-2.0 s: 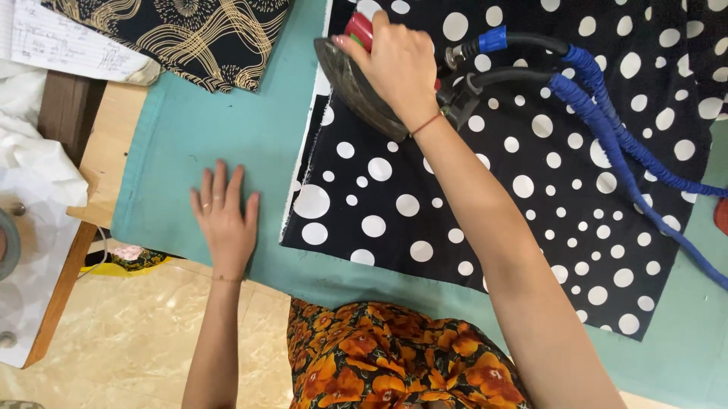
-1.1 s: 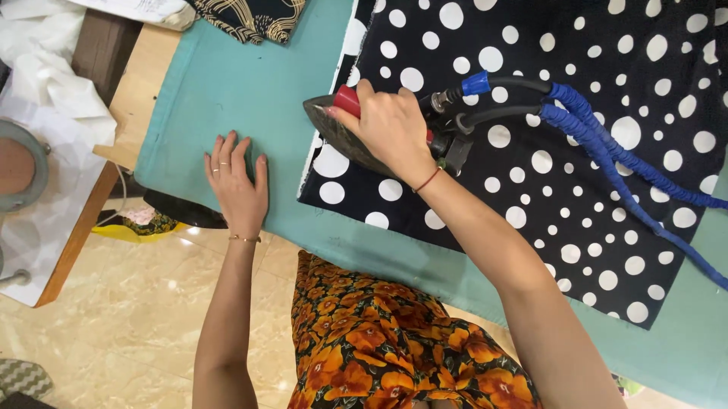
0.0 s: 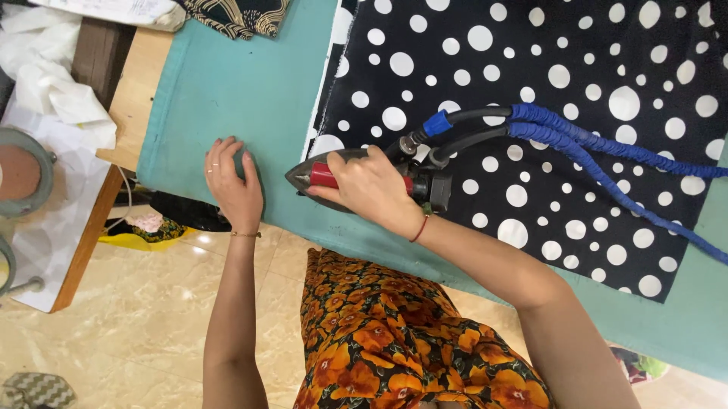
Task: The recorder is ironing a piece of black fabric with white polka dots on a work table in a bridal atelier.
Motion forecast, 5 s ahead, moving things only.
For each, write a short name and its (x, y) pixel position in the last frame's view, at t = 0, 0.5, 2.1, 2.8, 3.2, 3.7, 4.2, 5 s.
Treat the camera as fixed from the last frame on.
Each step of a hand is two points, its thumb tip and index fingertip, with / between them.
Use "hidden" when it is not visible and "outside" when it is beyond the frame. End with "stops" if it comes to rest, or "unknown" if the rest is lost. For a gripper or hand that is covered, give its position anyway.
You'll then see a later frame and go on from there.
steam iron with red handle: (362, 180) (424, 132) (704, 175) outside outside stops
blue-wrapped iron hoses: (586, 145) (586, 145) (586, 145) (586, 145) (586, 145) outside outside outside
left hand: (246, 155)/(240, 145) (246, 149)/(242, 141) (497, 236)/(511, 210) (504, 254)/(523, 227) (507, 253)/(526, 233) (514, 248)/(532, 232) (519, 247)/(538, 231) (527, 250)/(544, 237)
right hand: (309, 193)/(344, 171) (372, 110)/(413, 104) outside unknown

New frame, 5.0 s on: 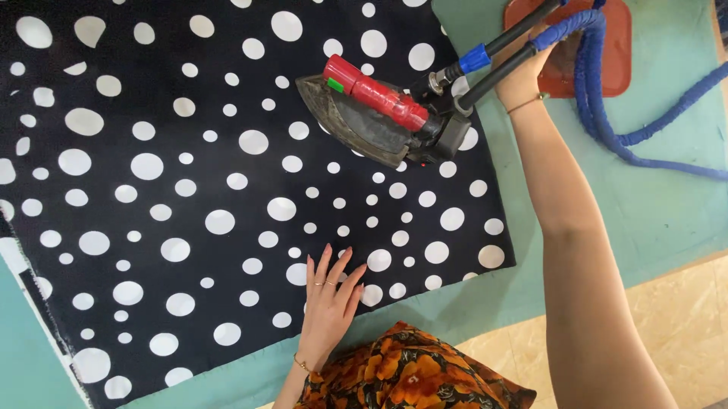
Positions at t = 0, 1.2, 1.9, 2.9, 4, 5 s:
steam iron with red handle: (378, 114) (378, 114) (378, 114) (467, 229) (546, 214) (546, 214)
large black fabric with white polka dots: (239, 199) (239, 199) (239, 199) (239, 199) (310, 185) (309, 185)
red-orange iron rest pad: (574, 48) (536, 150) (548, 211) (516, 201) stops
blue-wrapped iron hoses: (594, 102) (590, 183) stops
left hand: (360, 287)/(363, 268) (363, 291)/(369, 276) (334, 299)/(320, 266) (282, 308)/(251, 289) (142, 311)/(126, 316) (132, 331)/(140, 339)
right hand: (509, 34)/(514, 40) (524, 211)/(519, 201) (516, 215)/(524, 192) (462, 197)/(471, 181) (551, 183)/(571, 160) (510, 210)/(524, 196)

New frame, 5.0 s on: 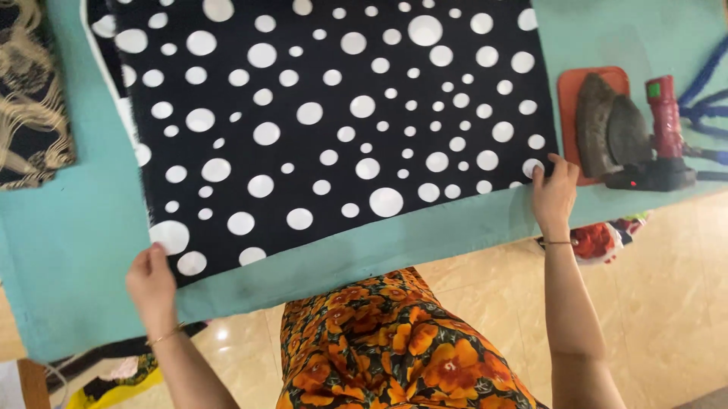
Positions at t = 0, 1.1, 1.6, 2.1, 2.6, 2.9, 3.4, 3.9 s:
large black fabric with white polka dots: (341, 119) (342, 122) (345, 125) (344, 119) (317, 148) (312, 169) (297, 149) (333, 147)
left hand: (157, 246)/(162, 256) (185, 242)/(179, 234) (188, 227)/(191, 222) (183, 221)/(190, 231) (152, 305)/(164, 301) (184, 338)/(193, 334) (133, 313)/(117, 312) (151, 128)/(174, 141)
right hand: (538, 169)/(554, 156) (570, 149)/(581, 148) (593, 164)/(602, 161) (565, 164)/(571, 154) (546, 203)/(549, 214) (523, 243)/(524, 253) (508, 228)/(520, 226) (463, 124)/(467, 120)

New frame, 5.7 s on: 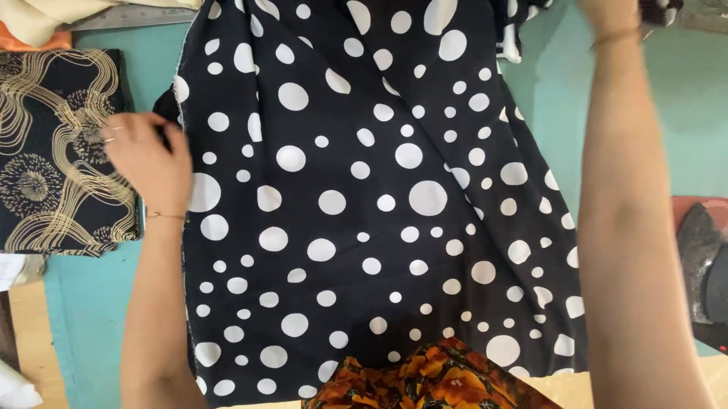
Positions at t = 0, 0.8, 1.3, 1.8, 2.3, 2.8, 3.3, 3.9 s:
large black fabric with white polka dots: (370, 199) (361, 191) (359, 194) (369, 192) (382, 192) (385, 194) (393, 194) (385, 204)
small polka dot fabric piece: hidden outside (659, 17) stops
left hand: (169, 133)/(156, 129) (157, 128)/(135, 128) (143, 122)/(156, 119) (183, 131)/(181, 129) (172, 123)/(149, 112) (106, 89)/(96, 87) (187, 89)/(180, 80) (213, 74)/(185, 88)

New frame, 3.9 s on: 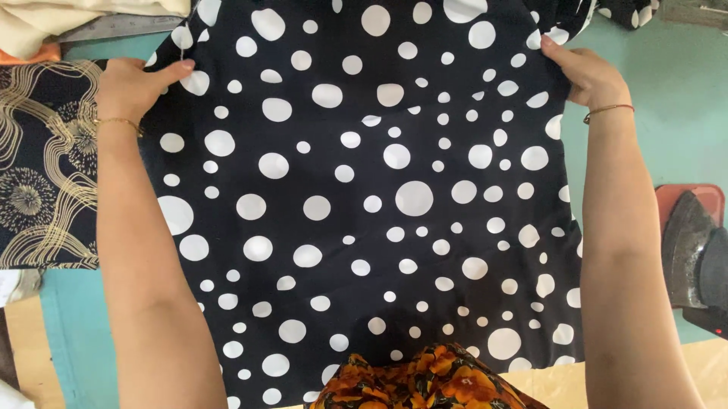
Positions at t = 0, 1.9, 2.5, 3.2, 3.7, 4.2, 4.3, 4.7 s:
large black fabric with white polka dots: (370, 199) (388, 194) (388, 178) (383, 196) (378, 197) (374, 209) stops
left hand: (184, 68)/(155, 84) (153, 24)/(147, 18) (210, 179)/(178, 153) (209, 322)/(200, 334) (203, 329)/(191, 343) (200, 149)/(176, 144) (193, 129)/(177, 131) (170, 118)/(160, 119)

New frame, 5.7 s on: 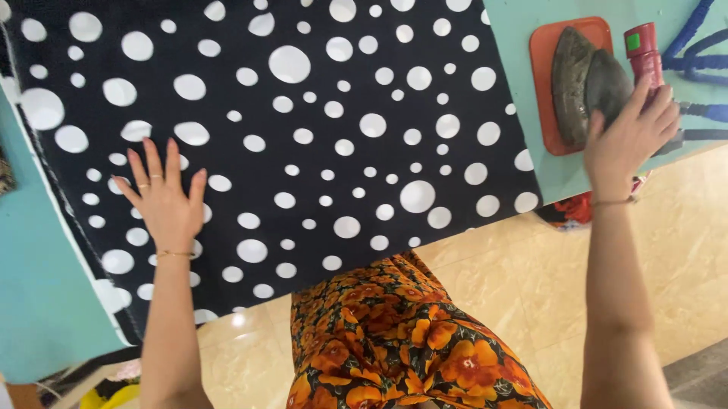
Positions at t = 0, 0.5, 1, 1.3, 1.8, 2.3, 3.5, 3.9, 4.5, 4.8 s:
steam iron with red handle: (609, 93) (590, 92) (414, 224) (323, 242) (243, 158) (243, 90) (213, 57) (225, 86) (261, 172) (339, 172)
left hand: (205, 172)/(173, 143) (194, 171)/(162, 144) (221, 160)/(192, 132) (231, 162)/(198, 133) (178, 158)/(146, 135) (131, 152)/(91, 131) (87, 159)/(70, 137) (85, 157)/(72, 135) (98, 159)/(85, 136) (104, 164)/(96, 142)
right hand: (591, 123)/(640, 83) (589, 77)/(622, 75) (418, 231)/(421, 195) (370, 243)/(388, 217) (285, 151)/(311, 122) (255, 76)/(286, 52) (237, 51)/(272, 28) unknown

